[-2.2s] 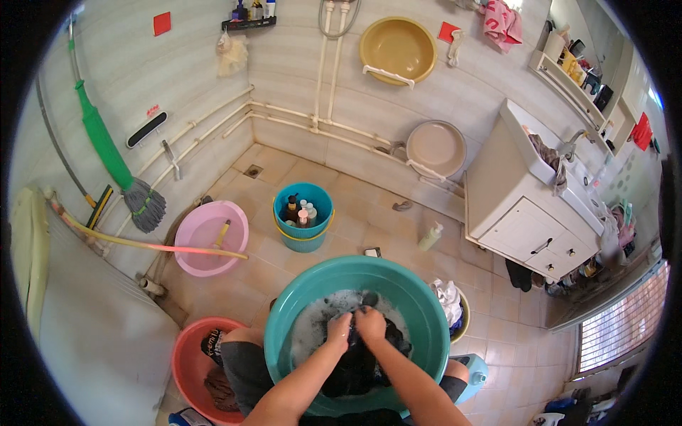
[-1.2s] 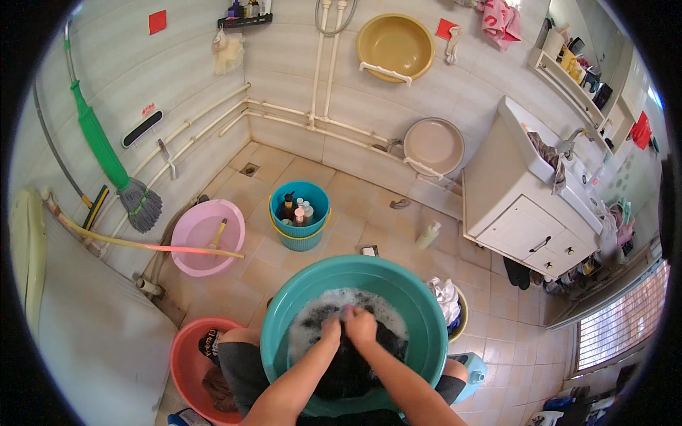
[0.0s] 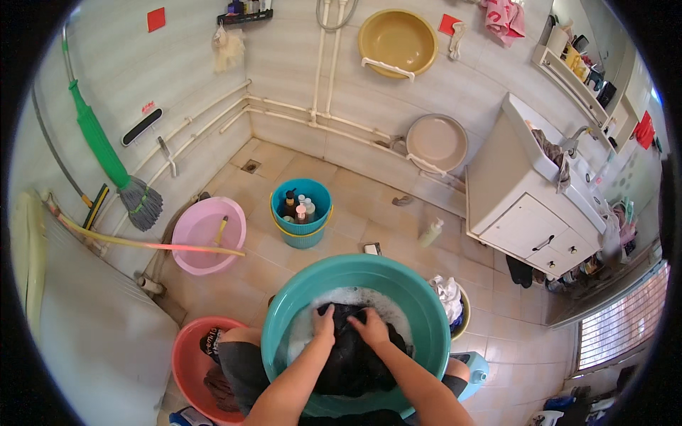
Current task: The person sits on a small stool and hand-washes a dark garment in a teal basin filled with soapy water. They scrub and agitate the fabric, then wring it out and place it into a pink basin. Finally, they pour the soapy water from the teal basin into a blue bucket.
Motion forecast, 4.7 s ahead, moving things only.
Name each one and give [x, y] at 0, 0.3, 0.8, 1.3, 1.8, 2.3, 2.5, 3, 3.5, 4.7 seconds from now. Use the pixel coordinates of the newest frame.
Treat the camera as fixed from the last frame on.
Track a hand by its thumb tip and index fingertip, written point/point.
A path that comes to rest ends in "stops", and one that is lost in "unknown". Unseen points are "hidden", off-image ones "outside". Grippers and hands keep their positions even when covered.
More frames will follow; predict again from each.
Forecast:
wet black garment with olive-brown part: [354, 351] [354, 360] [354, 351] [354, 359] [353, 339] [351, 337] [353, 340] [368, 352] [352, 330] [354, 343]
left hand: [332, 305]/[322, 307] [342, 305]/[341, 318] [342, 306]/[342, 310] [332, 309]/[337, 317] [341, 289]/[331, 287] [329, 353]/[326, 347] [323, 326]/[314, 325] [324, 299]/[319, 304] [340, 303]/[329, 290] [330, 302]/[343, 309]
right hand: [353, 317]/[366, 310] [337, 324]/[344, 318] [372, 301]/[370, 310] [336, 324]/[344, 321] [382, 303]/[391, 300] [371, 360]/[378, 344] [387, 345]/[387, 340] [430, 337]/[424, 331] [375, 306]/[385, 296] [316, 339]/[323, 329]

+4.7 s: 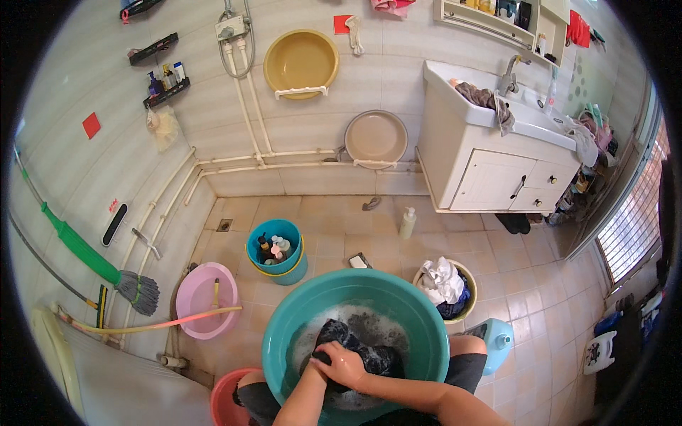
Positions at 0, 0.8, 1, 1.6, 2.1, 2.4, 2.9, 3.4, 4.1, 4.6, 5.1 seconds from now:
wet black garment with olive-brown part: [357, 354] [353, 361] [361, 357] [352, 359] [364, 359] [355, 364] [359, 360] stops
left hand: [324, 324]/[340, 326] [330, 333]/[315, 335] [332, 323]/[342, 325] [333, 325]/[322, 325] [331, 329]/[344, 333] [334, 327]/[334, 332] [343, 325]/[330, 315] [350, 335]/[341, 319] [332, 326]/[346, 328] [336, 333]/[324, 330] [336, 324]/[347, 326]
right hand: [315, 361]/[320, 351] [354, 327]/[368, 318] [319, 353]/[327, 338] [353, 328]/[363, 319] [317, 358]/[325, 353] [348, 315]/[355, 320] [362, 339]/[365, 329] [361, 346]/[357, 328] [332, 336]/[339, 337] [358, 334]/[367, 323] [323, 347]/[329, 344]

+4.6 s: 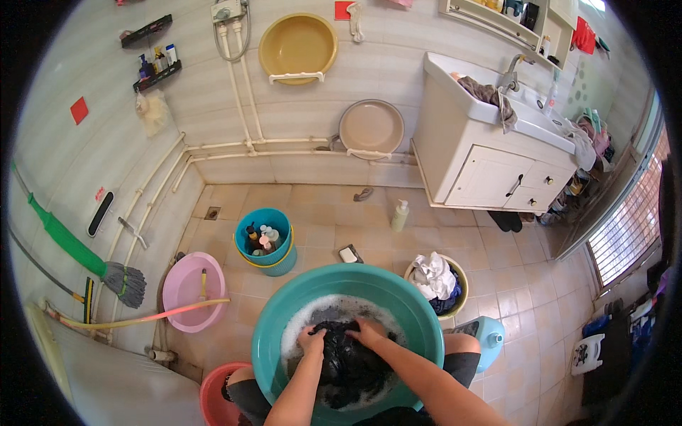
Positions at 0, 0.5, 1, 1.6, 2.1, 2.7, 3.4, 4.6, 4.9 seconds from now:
wet black garment with olive-brown part: [347, 362] [353, 363] [344, 359] [349, 367] [345, 354] [347, 352] [353, 353] [332, 348] [346, 337]
left hand: [326, 329]/[314, 326] [327, 320]/[337, 322] [319, 323]/[313, 324] [319, 325]/[331, 327] [318, 344]/[304, 331] [324, 326]/[308, 317] [309, 319]/[324, 324] [308, 300]/[305, 291] [316, 278]/[308, 264]
right hand: [349, 331]/[358, 318] [315, 345]/[321, 341] [349, 328]/[354, 317] [322, 337]/[330, 339] [356, 333]/[362, 320] [351, 308]/[361, 298] [320, 347]/[315, 329] [326, 359]/[340, 333] [340, 341]/[348, 339]

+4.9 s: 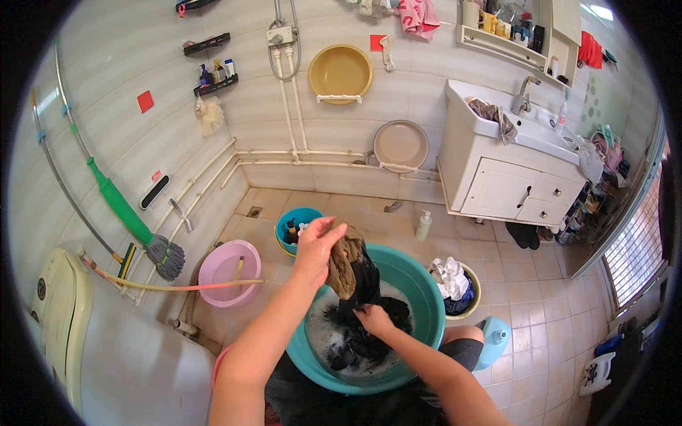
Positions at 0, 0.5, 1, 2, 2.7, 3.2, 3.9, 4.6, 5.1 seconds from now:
wet black garment with olive-brown part: [360, 296] [374, 281] [381, 269] [370, 267] [362, 266] [368, 319] [372, 316] [352, 314] [359, 328]
left hand: [342, 226]/[337, 220] [338, 262]/[326, 242] [332, 239]/[335, 233] [362, 200]/[372, 168] [315, 195]/[320, 173] [325, 288]/[312, 277] [334, 293]/[336, 297] [340, 301]/[353, 295] [344, 304]/[348, 308]
right hand: [355, 312]/[362, 313] [409, 243]/[402, 241] [422, 202]/[414, 201] [389, 295]/[379, 266] [399, 279]/[370, 295] [389, 313]/[397, 301] [383, 295]/[392, 288] [332, 323]/[338, 310] [353, 299]/[359, 301]

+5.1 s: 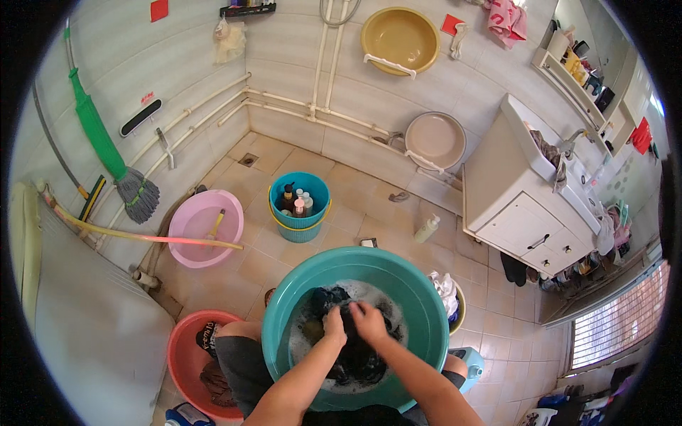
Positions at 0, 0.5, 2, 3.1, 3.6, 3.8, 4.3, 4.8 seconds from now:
wet black garment with olive-brown part: [347, 335] [347, 328] [357, 334] [359, 332] [361, 331] [347, 320] stops
left hand: [337, 304]/[337, 307] [343, 296]/[342, 305] [349, 303]/[350, 309] [339, 300]/[346, 300] [336, 298]/[335, 312] [351, 313]/[339, 323] [342, 303]/[360, 310] [350, 304]/[336, 312]
right hand: [352, 306]/[355, 306] [350, 312]/[361, 299] [365, 301]/[368, 304] [392, 330]/[388, 320] [394, 308]/[401, 302] [361, 336]/[371, 310] [329, 341]/[337, 337] [372, 312]/[381, 307]

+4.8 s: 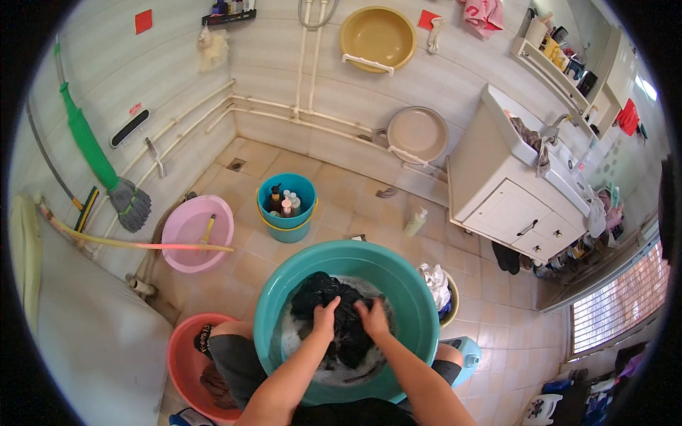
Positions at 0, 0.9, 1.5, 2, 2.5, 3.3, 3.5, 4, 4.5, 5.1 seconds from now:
wet black garment with olive-brown part: [339, 317] [343, 317] [331, 313] [340, 312] [340, 308] [327, 309] [328, 306] [328, 305] [326, 311] [335, 309]
left hand: [338, 298]/[326, 308] [342, 301]/[339, 308] [333, 300]/[345, 304] [329, 283]/[348, 282] [309, 282]/[315, 275] [341, 300]/[357, 310] [338, 308]/[352, 309] [354, 308]/[338, 306] [339, 303]/[349, 311] [371, 326]/[362, 313]
right hand: [362, 305]/[371, 300] [362, 297]/[368, 301] [328, 320]/[335, 322] [356, 333]/[364, 305] [377, 313]/[382, 305] [346, 332]/[348, 314] [329, 342]/[337, 331] [367, 306]/[372, 307] [328, 337]/[334, 324] [368, 300]/[373, 297]

